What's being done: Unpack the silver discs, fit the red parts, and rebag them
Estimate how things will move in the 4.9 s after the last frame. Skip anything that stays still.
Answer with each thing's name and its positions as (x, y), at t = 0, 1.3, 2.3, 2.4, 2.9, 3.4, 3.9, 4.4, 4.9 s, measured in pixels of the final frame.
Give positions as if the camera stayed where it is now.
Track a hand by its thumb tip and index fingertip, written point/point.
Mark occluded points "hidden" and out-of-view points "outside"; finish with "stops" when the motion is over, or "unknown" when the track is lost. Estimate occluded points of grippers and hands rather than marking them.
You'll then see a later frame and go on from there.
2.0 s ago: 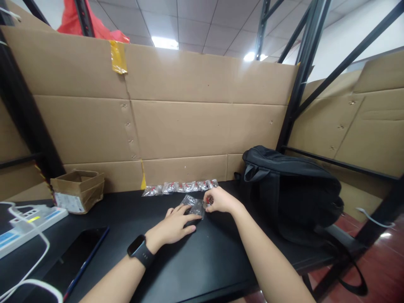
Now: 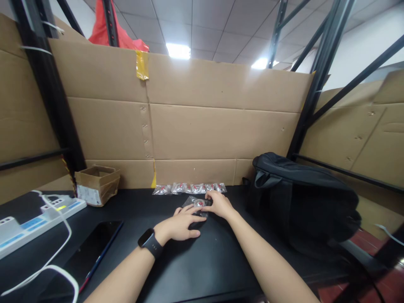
small clear plastic bag: (196, 205) (197, 206) (194, 204) (195, 204) (194, 203) (166, 189) (164, 190) (166, 193) (166, 193)
silver disc with red part: (200, 204) (198, 206) (194, 205) (195, 205) (195, 202) (167, 189) (167, 191) stops
left hand: (199, 235)/(208, 220) (186, 214)/(198, 209) (190, 204)/(193, 202) (190, 206)/(193, 203) (189, 205)/(191, 201) (161, 189)/(161, 181) (164, 188)/(163, 182) (176, 225)/(179, 212) (169, 244)/(170, 225)
right hand: (203, 210)/(207, 201) (203, 211)/(199, 204) (202, 208)/(199, 200) (203, 210)/(196, 200) (199, 201)/(197, 199) (202, 206)/(198, 197) (204, 209)/(201, 205) (208, 211)/(202, 206) (225, 237)/(221, 226)

